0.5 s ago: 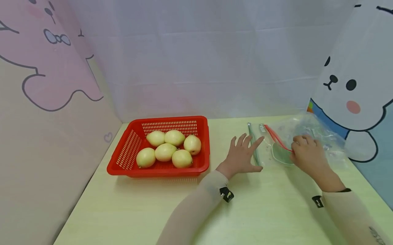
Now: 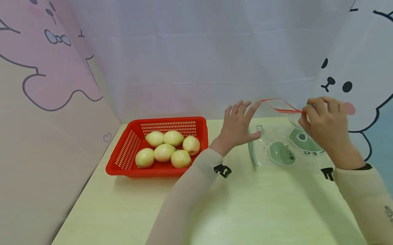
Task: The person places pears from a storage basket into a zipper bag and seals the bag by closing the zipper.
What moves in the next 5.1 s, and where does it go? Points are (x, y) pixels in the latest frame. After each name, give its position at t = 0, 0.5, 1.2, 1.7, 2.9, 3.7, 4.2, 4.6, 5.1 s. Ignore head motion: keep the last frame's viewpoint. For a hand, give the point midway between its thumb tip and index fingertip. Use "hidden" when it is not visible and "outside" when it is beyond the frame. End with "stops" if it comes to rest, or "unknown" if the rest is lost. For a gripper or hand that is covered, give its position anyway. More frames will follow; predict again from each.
clear printed bag with red zipper: (289, 129) (270, 137) (249, 155) (242, 158) (232, 149) (258, 171) (255, 174) stops
left hand: (259, 117) (255, 116) (240, 131) (229, 137) (191, 146) (217, 166) (214, 170) (205, 149) (195, 142)
right hand: (307, 110) (288, 111) (270, 131) (249, 136) (266, 137) (258, 160) (252, 163) stops

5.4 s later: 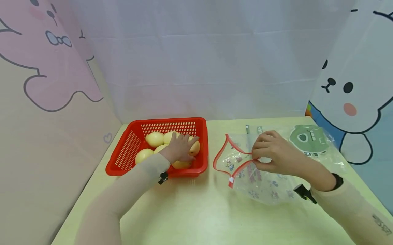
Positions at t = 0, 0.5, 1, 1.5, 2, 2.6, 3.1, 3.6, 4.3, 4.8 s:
clear printed bag with red zipper: (257, 174) (257, 175) (258, 175) (259, 174) (260, 173) (260, 170) (256, 170) (256, 169) (251, 171) (250, 170)
pale yellow pear: (193, 146) (193, 146) (192, 147) (191, 146) (190, 135) (204, 143) (221, 149) (223, 162) (244, 174) (246, 171)
left hand: (195, 148) (191, 140) (194, 146) (194, 144) (192, 134) (205, 142) (223, 152) (227, 167) (224, 168) (223, 166)
right hand: (252, 164) (253, 164) (253, 164) (254, 164) (254, 162) (253, 157) (253, 157) (252, 153) (252, 157) unknown

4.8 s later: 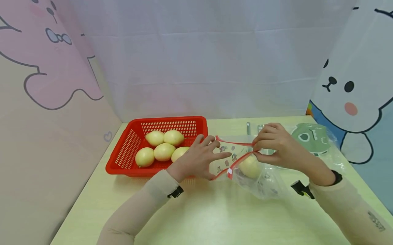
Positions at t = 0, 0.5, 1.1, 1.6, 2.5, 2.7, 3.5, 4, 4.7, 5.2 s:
pale yellow pear: (180, 155) (180, 155) (180, 155) (183, 155) (183, 153) (183, 147) (193, 143) (205, 152) (222, 162) (223, 162)
left hand: (223, 165) (218, 163) (192, 150) (186, 153) (186, 154) (186, 148) (194, 147) (210, 156) (227, 167) (223, 168)

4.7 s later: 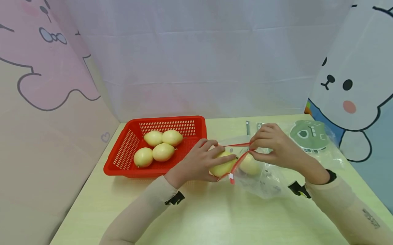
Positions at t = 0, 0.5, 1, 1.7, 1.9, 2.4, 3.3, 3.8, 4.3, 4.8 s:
pale yellow pear: (250, 164) (248, 162) (253, 156) stops
pale yellow pear: (223, 164) (224, 166) (247, 169) stops
left hand: (227, 167) (223, 168) (220, 163) (220, 163) (218, 163) (203, 155) (169, 149) (164, 152) stops

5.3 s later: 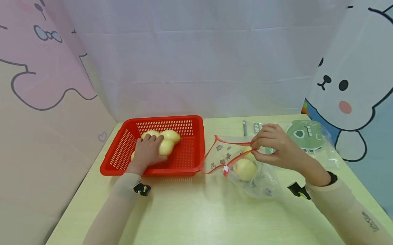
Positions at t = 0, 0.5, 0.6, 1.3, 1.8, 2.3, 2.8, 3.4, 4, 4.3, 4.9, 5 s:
pale yellow pear: (245, 169) (245, 169) (245, 169) (245, 169) (245, 169) (246, 170) (246, 171) (254, 171) (256, 171) stops
pale yellow pear: (164, 146) (170, 140) (174, 140) (195, 150) (213, 159) (218, 165) (219, 168) (233, 166) (234, 167) (235, 167) stops
left hand: (164, 147) (170, 141) (173, 141) (195, 151) (212, 159) (220, 168) (220, 169) (217, 167) (216, 169) (209, 173) (203, 175) (203, 173)

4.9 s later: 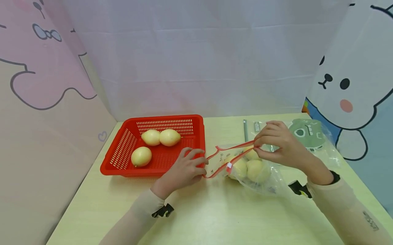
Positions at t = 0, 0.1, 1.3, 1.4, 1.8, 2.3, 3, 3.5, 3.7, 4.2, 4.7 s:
clear printed bag with red zipper: (247, 168) (248, 168) (242, 158) (239, 157) (230, 158) (231, 162) (231, 162) (231, 161) (229, 161) stops
pale yellow pear: (252, 154) (252, 154) (244, 153) (240, 153) (229, 158) stops
pale yellow pear: (258, 171) (258, 171) (247, 178) (242, 178) (233, 182) (233, 183) (234, 185) (234, 187) stops
pale yellow pear: (237, 168) (238, 168) (229, 160) (225, 159) (218, 160) (218, 164) stops
left hand: (203, 175) (203, 173) (208, 132) (206, 128) (206, 125) (211, 132) unknown
right hand: (255, 151) (256, 150) (273, 118) (270, 118) (255, 123) (254, 129) (264, 136) (250, 149) (252, 152) (251, 153) (250, 156)

